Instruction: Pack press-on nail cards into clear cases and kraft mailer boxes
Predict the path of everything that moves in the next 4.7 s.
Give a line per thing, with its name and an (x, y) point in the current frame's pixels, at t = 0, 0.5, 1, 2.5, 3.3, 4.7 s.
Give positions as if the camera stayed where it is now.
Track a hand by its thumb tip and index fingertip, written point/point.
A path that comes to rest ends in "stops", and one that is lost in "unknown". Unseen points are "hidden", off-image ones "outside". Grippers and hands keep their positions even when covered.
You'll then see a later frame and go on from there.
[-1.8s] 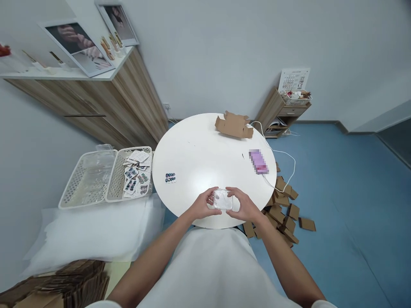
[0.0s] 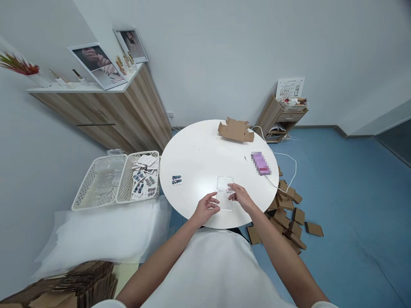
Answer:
clear plastic hinged case: (225, 195) (221, 193) (222, 191) (222, 184) stops
card of dark blue press-on nails: (177, 180) (177, 180) (177, 180) (177, 180) (177, 180) (222, 190)
left hand: (220, 208)/(217, 193) (216, 208)/(213, 195) (219, 203)/(218, 194) (172, 187)/(171, 177) (173, 187)/(175, 175) (220, 198)/(219, 185)
right hand: (234, 184)/(228, 185) (228, 206)/(229, 197) (229, 203)/(229, 194) (194, 190)/(193, 180) (183, 185)/(182, 176) (229, 197)/(227, 185)

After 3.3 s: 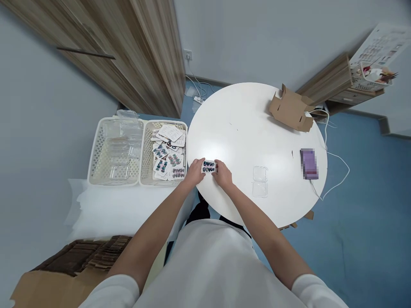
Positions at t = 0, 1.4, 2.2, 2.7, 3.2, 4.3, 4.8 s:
clear plastic hinged case: (259, 181) (259, 181) (258, 185) (258, 194) (253, 206) (252, 208) (251, 203)
card of dark blue press-on nails: (209, 167) (259, 189) (257, 191) (256, 201) (254, 208) (252, 209) (251, 204)
left hand: (204, 174)/(205, 160) (255, 197)/(256, 182) (250, 196)/(248, 188) (250, 206)/(245, 193) (243, 213)/(241, 198) (246, 215)/(241, 200) (245, 211)/(240, 196)
right hand: (215, 174)/(215, 162) (265, 197)/(264, 183) (265, 198)/(263, 186) (271, 196)/(262, 190) (268, 207)/(264, 199) (263, 221)/(264, 219) (260, 213)/(261, 207)

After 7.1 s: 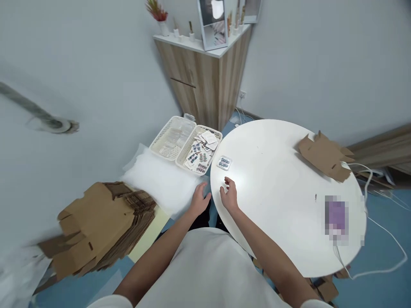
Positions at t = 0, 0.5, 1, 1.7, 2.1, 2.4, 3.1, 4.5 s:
white foam wrapping sheet: (164, 180) (164, 180) (157, 177) (153, 178) (159, 177) (193, 179) (264, 202) (264, 201)
left hand: (209, 194)/(207, 183) (174, 204)/(172, 194) (170, 199)/(168, 192) (160, 193)/(164, 194) (169, 194)/(163, 193) (191, 192)/(192, 189) (251, 203)/(249, 207) (239, 192)/(236, 177)
right hand: (222, 188)/(224, 179) (181, 200)/(180, 190) (172, 196)/(170, 188) (164, 184)/(168, 182) (177, 179)/(180, 171) (219, 184)/(223, 179) (286, 227)/(292, 219) (257, 203)/(261, 195)

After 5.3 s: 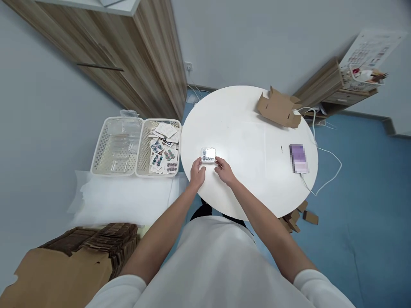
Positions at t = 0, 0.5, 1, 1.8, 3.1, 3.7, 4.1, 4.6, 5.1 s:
clear plastic hinged case: (208, 156) (251, 181) (248, 188) (249, 188) (248, 188) hidden hidden hidden hidden
card of dark blue press-on nails: (208, 156) (251, 182) (248, 190) (250, 188) hidden hidden hidden hidden hidden
left hand: (203, 168)/(201, 158) (241, 193)/(243, 182) (242, 199)/(243, 190) (239, 212)/(243, 205) (239, 193)/(245, 190) (243, 207)/(244, 200) (243, 196)/(242, 193) (234, 184)/(233, 181) (242, 198)/(246, 186)
right hand: (216, 170)/(215, 158) (262, 194)/(257, 185) (260, 199)/(253, 191) (254, 207)/(252, 207) (259, 196)/(252, 191) (255, 208)/(252, 201) (257, 193)/(254, 192) (259, 183)/(254, 180) (251, 199)/(250, 190)

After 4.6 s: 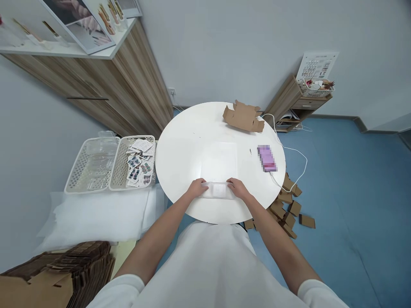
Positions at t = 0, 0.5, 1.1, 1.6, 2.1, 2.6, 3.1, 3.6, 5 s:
white foam wrapping sheet: (219, 173) (218, 174) (217, 177) (217, 177) (217, 187) (217, 183) (217, 183) (211, 185) (218, 183)
left hand: (207, 188)/(206, 186) (213, 201)/(217, 188) (212, 188)/(211, 187) (213, 195)/(215, 182) (214, 206)/(216, 198) (203, 185)/(202, 177) (213, 202)/(219, 190) (208, 198)/(200, 187) (216, 196)/(220, 187)
right hand: (230, 185)/(226, 183) (223, 201)/(221, 192) (226, 187)/(225, 184) (224, 194)/(223, 185) (224, 206)/(223, 199) (236, 185)/(241, 178) (230, 190)/(232, 188) (222, 192)/(222, 186) (222, 195)/(221, 185)

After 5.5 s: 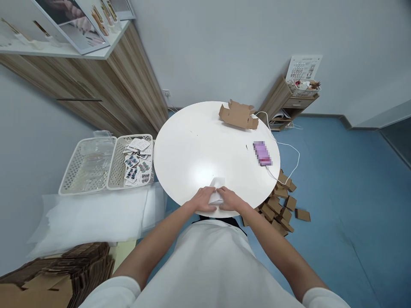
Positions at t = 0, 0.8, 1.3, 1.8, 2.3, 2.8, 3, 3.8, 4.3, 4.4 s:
white foam wrapping sheet: (217, 192) (217, 182) (217, 182) (213, 181) (173, 157) (166, 152) stops
left hand: (215, 205)/(217, 190) (212, 187)/(213, 183) (212, 187)/(210, 184) (207, 185)/(205, 181) (168, 165)/(166, 158) (166, 164)/(162, 155) (167, 164)/(162, 155) (169, 200)/(168, 192) (97, 275)/(95, 263) (71, 302)/(69, 289)
right hand: (221, 205)/(215, 191) (222, 188)/(221, 184) (225, 190)/(222, 185) (219, 184)/(220, 183) (177, 159)/(179, 159) (172, 153)/(173, 153) (172, 153)/(175, 151) (187, 187)/(186, 184) (123, 240)/(124, 233) (99, 262)/(98, 251)

